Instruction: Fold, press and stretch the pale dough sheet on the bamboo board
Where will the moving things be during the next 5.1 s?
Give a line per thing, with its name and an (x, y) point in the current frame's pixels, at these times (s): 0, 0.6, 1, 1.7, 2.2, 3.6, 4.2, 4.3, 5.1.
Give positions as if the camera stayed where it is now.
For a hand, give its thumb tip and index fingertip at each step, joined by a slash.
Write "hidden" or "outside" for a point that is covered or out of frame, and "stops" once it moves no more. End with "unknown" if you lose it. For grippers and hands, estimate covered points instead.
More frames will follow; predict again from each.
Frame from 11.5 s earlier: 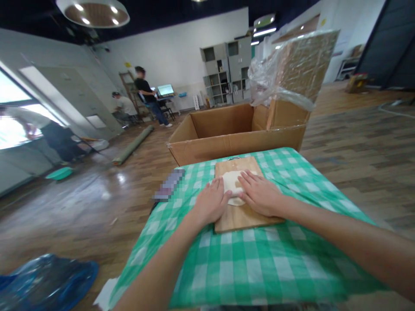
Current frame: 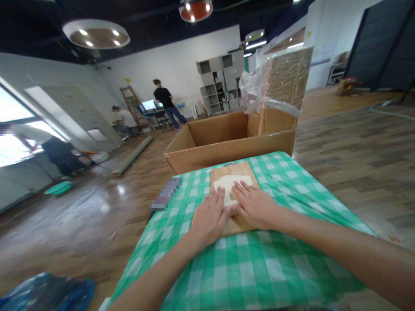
pale wooden rolling pin: (230, 206) (228, 201) (229, 207) (228, 210) (228, 192) (223, 195) (227, 209) (227, 212) (228, 208)
left hand: (229, 209)/(225, 191) (224, 193)/(225, 185) (226, 199)/(222, 185) (227, 217)/(224, 195) (225, 180)/(224, 179) (219, 180)/(221, 174) (225, 216)/(219, 197) (226, 219)/(220, 198) (224, 214)/(223, 194)
right hand: (233, 207)/(232, 189) (229, 196)/(231, 181) (229, 208)/(231, 186) (231, 226)/(230, 196) (229, 182)/(227, 180) (226, 189)/(222, 186) (231, 226)/(231, 196) (233, 232)/(231, 198) (230, 224)/(229, 194)

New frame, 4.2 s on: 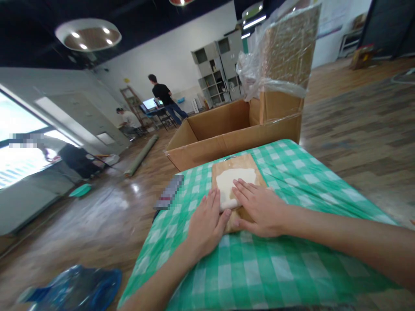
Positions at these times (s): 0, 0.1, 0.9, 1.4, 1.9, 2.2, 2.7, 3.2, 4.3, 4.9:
pale wooden rolling pin: (229, 205) (229, 208) (230, 204) (229, 200) (228, 197) (229, 203) (230, 203) (230, 189) (232, 201) (232, 201)
left hand: (227, 212)/(221, 192) (229, 215)/(222, 193) (227, 210)/(225, 189) (223, 198)/(222, 184) (223, 193)/(223, 183) (226, 206)/(223, 187) (228, 209)/(224, 190) unknown
right hand: (233, 224)/(233, 191) (236, 230)/(232, 193) (232, 221)/(231, 189) (228, 202)/(229, 183) (227, 194)/(228, 176) (229, 214)/(230, 186) (229, 215)/(230, 190) (229, 181)/(230, 180) (230, 208)/(230, 187) (230, 197)/(232, 181)

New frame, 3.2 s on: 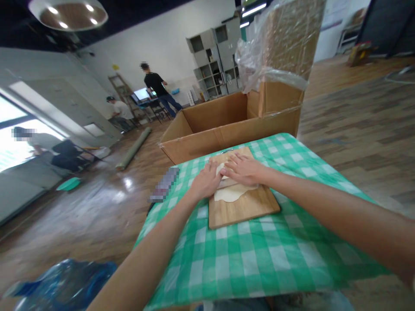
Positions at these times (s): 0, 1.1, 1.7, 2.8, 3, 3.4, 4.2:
pale wooden rolling pin: (227, 182) (229, 193) (229, 194) (231, 180) (234, 188) (238, 197) (234, 181)
right hand: (226, 174)/(226, 173) (228, 200)/(227, 180) (227, 190)/(229, 174) (231, 173)/(228, 171) (236, 182)/(233, 170) (248, 211)/(240, 180) (234, 173)/(233, 166)

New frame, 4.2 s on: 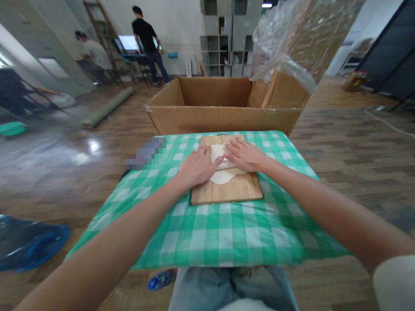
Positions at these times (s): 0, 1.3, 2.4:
pale wooden rolling pin: (223, 165) (227, 178) (228, 180)
left hand: (222, 159)/(214, 150) (231, 199)/(222, 167) (233, 200)/(223, 167)
right hand: (226, 157)/(224, 150) (236, 195)/(232, 165) (235, 199)/(234, 167)

